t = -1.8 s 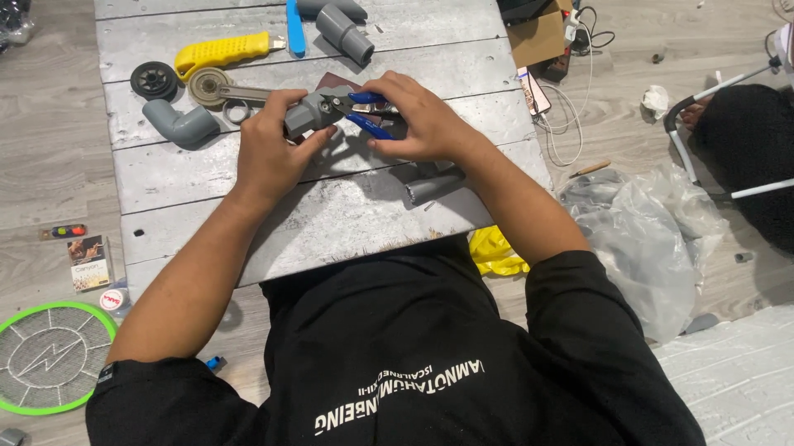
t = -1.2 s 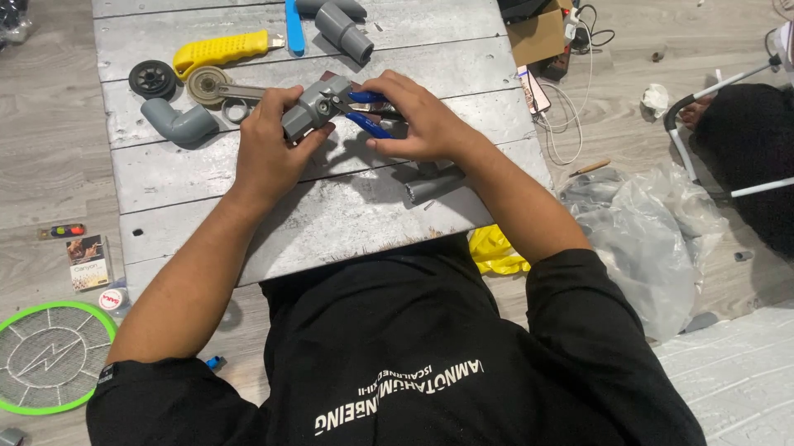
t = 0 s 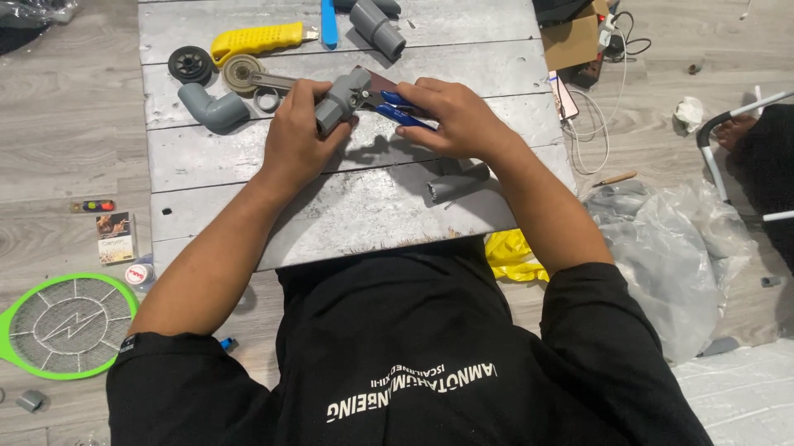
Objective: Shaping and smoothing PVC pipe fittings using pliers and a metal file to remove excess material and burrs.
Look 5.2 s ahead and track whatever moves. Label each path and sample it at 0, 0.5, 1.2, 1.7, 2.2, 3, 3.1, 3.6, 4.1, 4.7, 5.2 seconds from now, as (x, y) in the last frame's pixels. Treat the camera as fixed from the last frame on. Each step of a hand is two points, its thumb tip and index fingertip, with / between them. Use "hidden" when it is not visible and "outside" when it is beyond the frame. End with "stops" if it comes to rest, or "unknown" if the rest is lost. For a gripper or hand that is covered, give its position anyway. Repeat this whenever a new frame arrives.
gray PVC valve body fitting: (340, 99) (346, 105) (341, 103) (339, 106) (339, 100) (344, 107) (344, 107) (345, 105) (344, 103) (352, 118) (334, 137)
blue-handled cutting pliers: (391, 107) (393, 104) (391, 105) (390, 109) (395, 101) (393, 109) (392, 109) (387, 114) (389, 111) (414, 92) (378, 127)
left hand: (349, 124)/(328, 88) (358, 128)/(336, 87) (349, 125)/(332, 86) (349, 125)/(331, 87) (365, 123)/(326, 89) (368, 129)/(332, 98) (369, 130)/(332, 97) (370, 132)/(335, 99) (368, 137)/(328, 97) (355, 121)/(343, 113) (305, 84)/(352, 116)
right hand: (398, 129)/(392, 90) (405, 133)/(394, 78) (402, 138)/(392, 78) (397, 129)/(394, 89) (399, 118)/(396, 81) (401, 137)/(389, 85) (398, 140)/(387, 87) (389, 142)/(387, 100) (397, 132)/(393, 98) (409, 113)/(411, 76) (390, 147)/(369, 94)

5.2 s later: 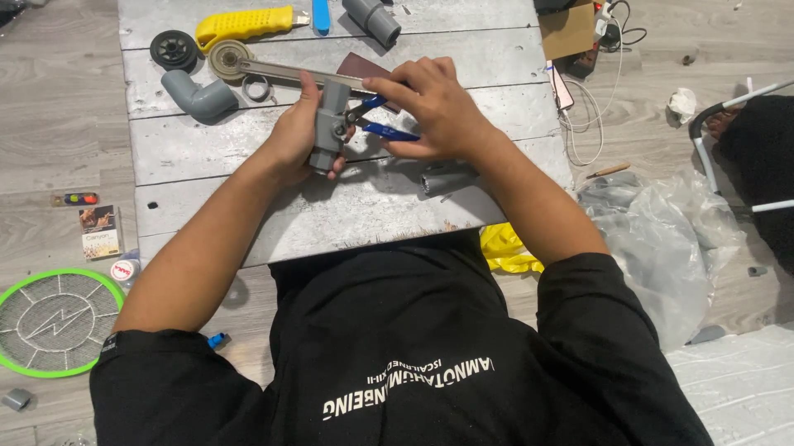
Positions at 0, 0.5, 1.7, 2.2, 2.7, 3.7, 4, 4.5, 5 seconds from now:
gray PVC valve body fitting: (330, 128) (333, 129) (317, 104) (314, 105) (321, 111) (329, 118) (324, 114) (328, 121) (333, 124)
blue-handled cutting pliers: (375, 118) (370, 125) (405, 86) (396, 94) (388, 99) (385, 105) (443, 35) (469, 56) (469, 56)
left hand: (300, 72)/(348, 106) (303, 73)/(355, 108) (305, 65)/(332, 95) (302, 69)/(328, 96) (316, 75)/(336, 100) (319, 75)/(347, 106) (315, 72)/(338, 101) (321, 79)/(342, 100) (329, 85)/(346, 101)
right hand: (387, 139)/(366, 83) (382, 144)/(361, 92) (394, 119)/(399, 53) (399, 123)/(387, 70) (396, 128)/(392, 58) (398, 131)/(387, 75) (430, 71)/(458, 19) outside outside

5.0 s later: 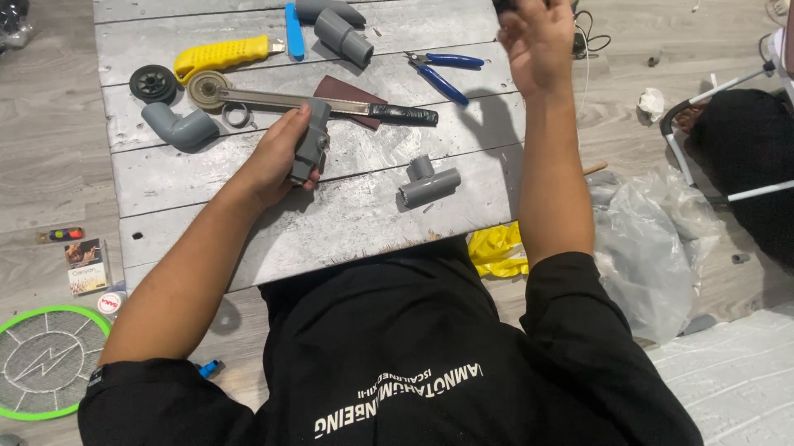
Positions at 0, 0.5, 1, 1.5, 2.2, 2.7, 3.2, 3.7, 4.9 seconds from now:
gray PVC valve body fitting: (311, 142) (314, 142) (305, 117) (297, 101) (307, 117) (308, 119) (312, 126) (315, 126) (303, 111)
blue-handled cutting pliers: (440, 69) (440, 69) (408, 59) (365, 114) (361, 115) (361, 119) (361, 125) (357, 120) (360, 116)
left hand: (305, 106)/(324, 120) (309, 109)/(326, 120) (309, 116)/(305, 91) (319, 124)/(287, 78) (332, 140)/(301, 99) (337, 141)/(306, 103) (334, 143)/(308, 111) (335, 139)/(316, 111) (324, 133)/(292, 82)
right hand: (533, 0)/outside (445, 64)/(453, 32) (411, 87)/(409, 36) (377, 138)/(358, 87) (375, 143)/(359, 106) (370, 153)/(356, 106) (366, 160)/(356, 117) (363, 149)/(355, 116) (365, 144)/(350, 106)

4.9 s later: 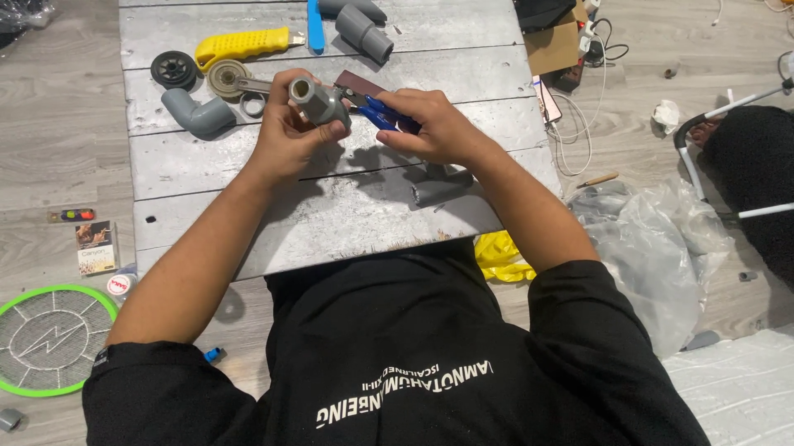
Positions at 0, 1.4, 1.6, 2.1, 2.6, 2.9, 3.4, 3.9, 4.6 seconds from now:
gray PVC valve body fitting: (320, 104) (327, 119) (328, 120) (323, 110) (313, 94) (318, 96) (325, 101) (322, 98) (325, 110)
blue-handled cutting pliers: (377, 111) (381, 112) (380, 114) (375, 112) (388, 96) (378, 111) (385, 122) (377, 124) (395, 108)
left hand: (340, 127)/(311, 74) (299, 88)/(343, 87) (299, 88)/(342, 92) (298, 87)/(335, 85) (327, 108)/(303, 49) (334, 116)/(310, 51) (345, 126)/(322, 60) (347, 124)/(313, 57) (315, 98)/(330, 84)
right hand: (380, 140)/(368, 101) (391, 133)/(376, 85) (392, 133)/(377, 88) (385, 131)/(378, 93) (390, 123)/(378, 81) (386, 142)/(372, 95) (386, 151)/(375, 112) (374, 146)/(365, 121) (400, 134)/(385, 82)

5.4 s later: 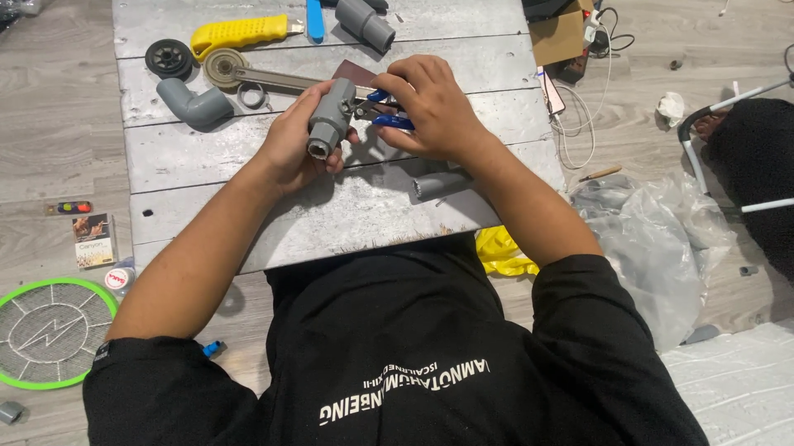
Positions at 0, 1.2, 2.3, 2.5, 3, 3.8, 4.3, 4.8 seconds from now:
gray PVC valve body fitting: (331, 118) (311, 93) (326, 51) (318, 44) (315, 50) (329, 84) stops
blue-handled cutting pliers: (383, 109) (428, 73) (456, 63) stops
long metal file with black handle: (321, 87) (321, 87) outside (303, 1) (342, 33) (332, 96) (352, 86) (341, 93)
left hand: (313, 86)/(346, 79) (296, 74)/(290, 42) (294, 53)/(322, 47) (310, 61)/(321, 47) (327, 73)/(324, 51) (366, 120)/(352, 128) (358, 119)/(353, 117) (358, 121)/(347, 116)
right hand: (381, 127)/(377, 81) (416, 79)/(434, 49) (423, 26)/(411, 16) (392, 48)/(394, 34) (402, 51)/(404, 62) (409, 59)/(425, 91) (418, 56)/(428, 85) (419, 59)/(429, 88)

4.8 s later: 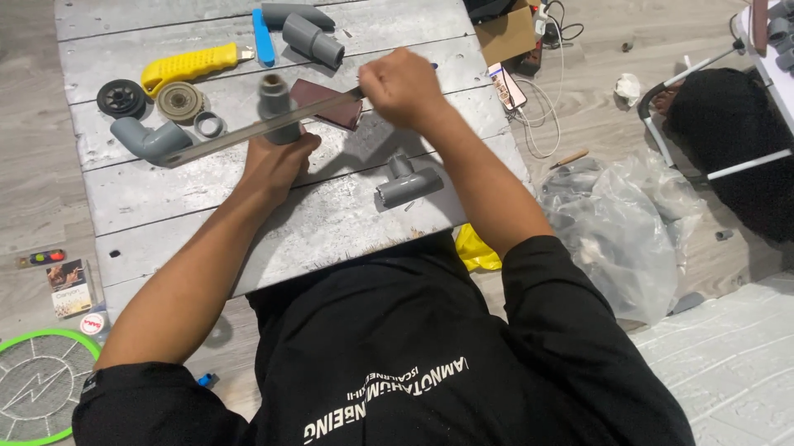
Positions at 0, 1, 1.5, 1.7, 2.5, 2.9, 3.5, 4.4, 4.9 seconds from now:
long metal file with black handle: (292, 118) (282, 130) (288, 118) (271, 140) (279, 118) (282, 115) (297, 104) (298, 108) (287, 115)
right hand: (367, 74)/(382, 100) (351, 76)/(374, 107) (355, 72)/(378, 102) (346, 85)/(361, 113) (351, 77)/(381, 107) (350, 75)/(383, 106) (365, 65)/(392, 100) (360, 65)/(389, 103) (355, 72)/(383, 106)

